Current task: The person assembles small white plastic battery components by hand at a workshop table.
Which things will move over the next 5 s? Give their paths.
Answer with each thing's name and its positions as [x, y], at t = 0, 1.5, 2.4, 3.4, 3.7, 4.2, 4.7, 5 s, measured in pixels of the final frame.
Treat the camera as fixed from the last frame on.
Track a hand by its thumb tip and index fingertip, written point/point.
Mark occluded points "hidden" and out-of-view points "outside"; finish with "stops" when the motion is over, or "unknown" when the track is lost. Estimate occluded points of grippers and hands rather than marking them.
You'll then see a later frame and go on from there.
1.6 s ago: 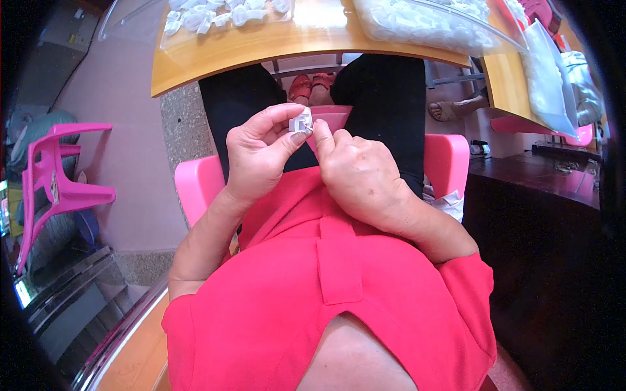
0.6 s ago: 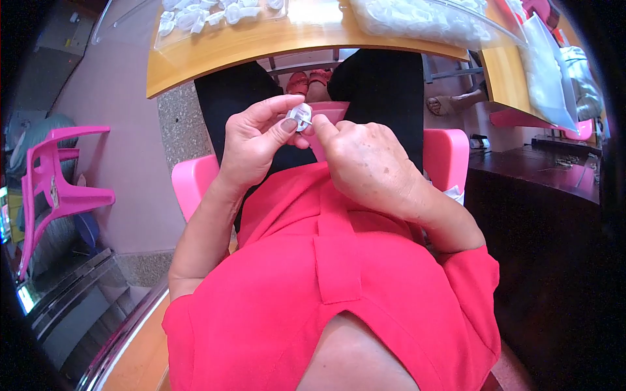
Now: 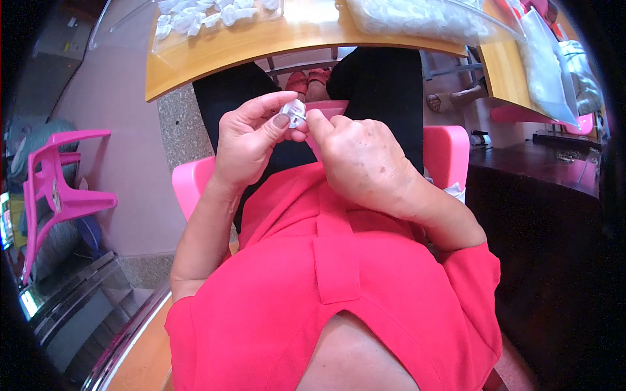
round white plastic component: [293, 113] [295, 121] [294, 114] [292, 112] [292, 115] [301, 123] [307, 127] [294, 110]
thin metal hand tool: [303, 118] [301, 134] [307, 117] [307, 113] [307, 123] [308, 131] [313, 139] [310, 113]
left hand: [287, 118]/[294, 96] [295, 121]/[299, 106] [277, 109]/[294, 100] [278, 106]/[294, 99] [278, 107]/[295, 100] [295, 120]/[303, 110] [302, 118]/[309, 114] [279, 100]/[296, 95]
right hand: [322, 142]/[327, 129] [313, 148]/[317, 130] [331, 143]/[329, 123] [337, 142]/[326, 118] [338, 147]/[329, 130] [332, 151]/[326, 136] [335, 148]/[328, 135] [340, 141]/[331, 125]

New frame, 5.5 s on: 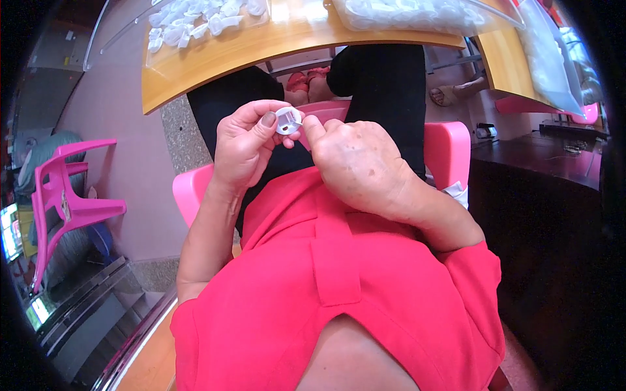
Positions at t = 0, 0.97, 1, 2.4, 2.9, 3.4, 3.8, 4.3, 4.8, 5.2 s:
round white plastic component: [288, 120] [285, 122] [285, 123] outside hidden hidden hidden hidden hidden hidden
round white plastic component: hidden hidden hidden hidden hidden hidden [376, 19] [283, 112] [273, 128] [272, 130]
thin metal hand tool: [299, 124] [297, 134] [296, 134] [312, 124] [318, 130] [322, 131] [333, 110] [289, 84] [286, 90] [284, 95]
left hand: [273, 114]/[288, 105] [265, 116]/[284, 106] [266, 117]/[284, 106] outside outside outside [360, 35]/[380, 13] [284, 132]/[282, 115] [261, 131]/[267, 111] [264, 142]/[267, 103]
right hand: [327, 147]/[322, 129] [331, 156]/[322, 136] [329, 156]/[320, 136] [348, 145]/[327, 122] [345, 147]/[329, 136] [347, 145]/[329, 137] [338, 114]/[319, 106] [292, 115]/[277, 109] [283, 122]/[277, 113] [291, 122]/[279, 103]

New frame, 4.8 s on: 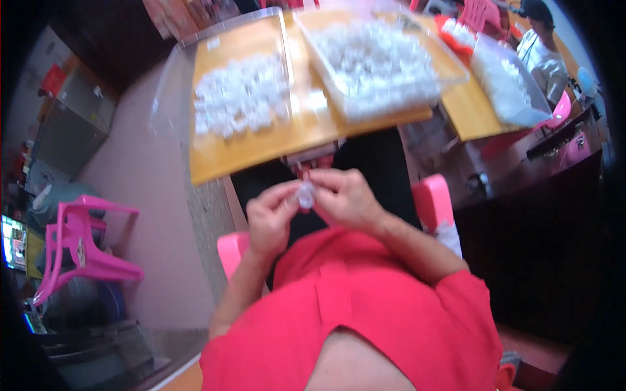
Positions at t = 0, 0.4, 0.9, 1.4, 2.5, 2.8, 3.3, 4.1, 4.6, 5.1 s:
round white plastic component: [306, 195] [306, 196] [308, 197] [308, 196] [312, 198] [313, 195] [314, 196] [319, 205] stops
thin metal hand tool: [314, 170] [312, 174] [321, 201] [322, 199] [322, 195] [325, 189] [325, 194] [327, 202] stops
left hand: [299, 198]/[301, 185] [302, 204]/[302, 179] [302, 204]/[308, 183] [303, 203]/[307, 181] [308, 205]/[312, 183] [305, 198]/[312, 180] [308, 201]/[314, 182] [317, 209]/[321, 192] [317, 213]/[322, 195] [314, 211]/[319, 190]
right hand: [313, 191]/[309, 186] [318, 191]/[309, 179] [345, 212]/[325, 194] [351, 208]/[324, 191] [347, 210]/[320, 189] [352, 203]/[327, 184] [356, 206]/[332, 186] [347, 213]/[335, 193] [345, 213]/[340, 200] [350, 212]/[339, 192]

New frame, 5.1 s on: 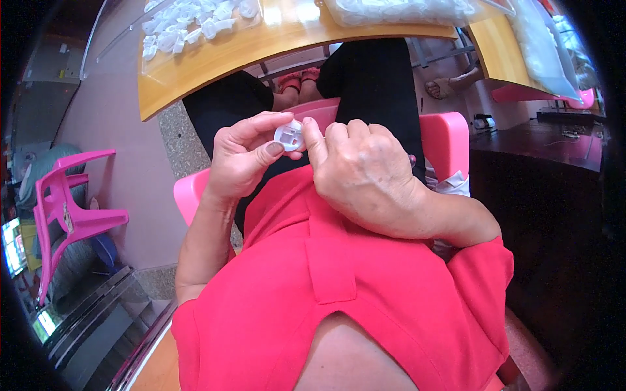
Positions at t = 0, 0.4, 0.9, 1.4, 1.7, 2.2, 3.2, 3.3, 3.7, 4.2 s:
round white plastic component: [289, 136] [290, 140] [274, 118] [274, 115] [274, 116] [278, 120] [279, 125] stops
thin metal hand tool: [301, 131] [302, 136] [292, 117] [290, 116] [289, 121] [289, 123] [297, 128] [299, 124] [297, 125] [296, 129]
left hand: [282, 149]/[291, 116] [286, 151]/[293, 121] [268, 128]/[269, 96] [273, 129]/[271, 97] [273, 130]/[271, 99] [282, 131]/[277, 106] [264, 123]/[280, 105] stops
right hand: [336, 150]/[321, 120] [333, 152]/[322, 124] [323, 145]/[302, 116] [316, 146]/[300, 114] [313, 150]/[296, 118] [320, 150]/[304, 118] [338, 144]/[309, 114] [338, 142]/[310, 112] [330, 147]/[313, 113] [323, 152]/[317, 127]

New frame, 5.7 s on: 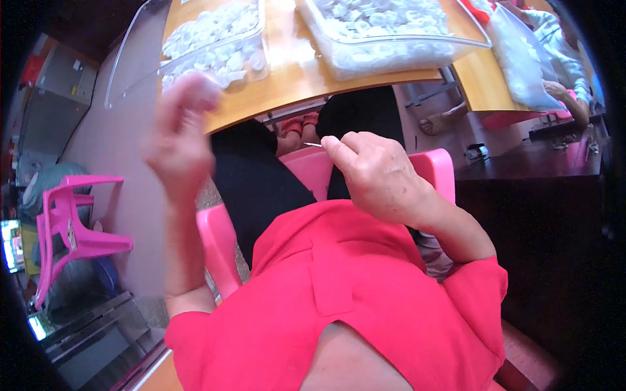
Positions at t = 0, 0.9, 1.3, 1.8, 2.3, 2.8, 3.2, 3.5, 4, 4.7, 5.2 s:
round white plastic component: hidden hidden hidden [298, 138] [291, 177] [279, 172] [279, 172] [280, 174] [283, 171] [285, 172] [290, 174]
thin metal hand tool: [315, 145] [319, 183] [319, 180] [315, 128] [292, 153] [296, 178] [295, 174] [292, 173] [299, 164] [300, 168] [301, 172]
left hand: [205, 98]/[206, 78] [329, 47]/[340, 43] [356, 13]/[381, 6] [293, 133]/[295, 125] [281, 180]/[286, 155] [276, 184]/[278, 153] [277, 185]/[278, 153] [281, 189]/[281, 153] [284, 187]/[284, 152] [285, 182]/[287, 154] [291, 186]/[291, 158]
right hand: [350, 167]/[330, 144] [344, 193]/[329, 187] [341, 190]/[331, 187] [321, 151]/[312, 129] [300, 170]/[293, 160] [326, 193]/[300, 171] [323, 190]/[299, 165] [320, 190]/[299, 165] [331, 183]/[305, 158] [332, 182]/[310, 158] [324, 192]/[315, 163]

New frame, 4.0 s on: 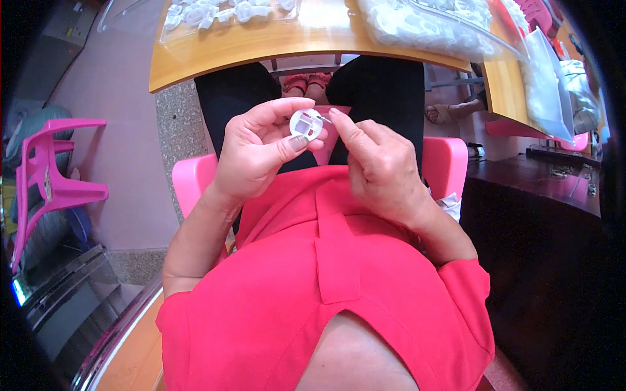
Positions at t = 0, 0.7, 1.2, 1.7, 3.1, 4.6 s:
round white plastic component: [306, 124] [307, 125] [311, 129] [315, 141] [318, 137] [317, 135]
thin metal hand tool: [326, 119] [325, 124] [324, 129] [326, 142] [333, 138] [332, 136]
left hand: [305, 143]/[310, 102] [306, 138]/[312, 105] [311, 143]/[315, 111] [317, 152]/[324, 123] [316, 154]/[325, 118] [315, 153]/[321, 115]
right hand: [356, 149]/[336, 114] [358, 147]/[341, 116] [347, 157]/[343, 123] [350, 159]/[344, 131] [360, 164]/[355, 129] [357, 165]/[354, 130]

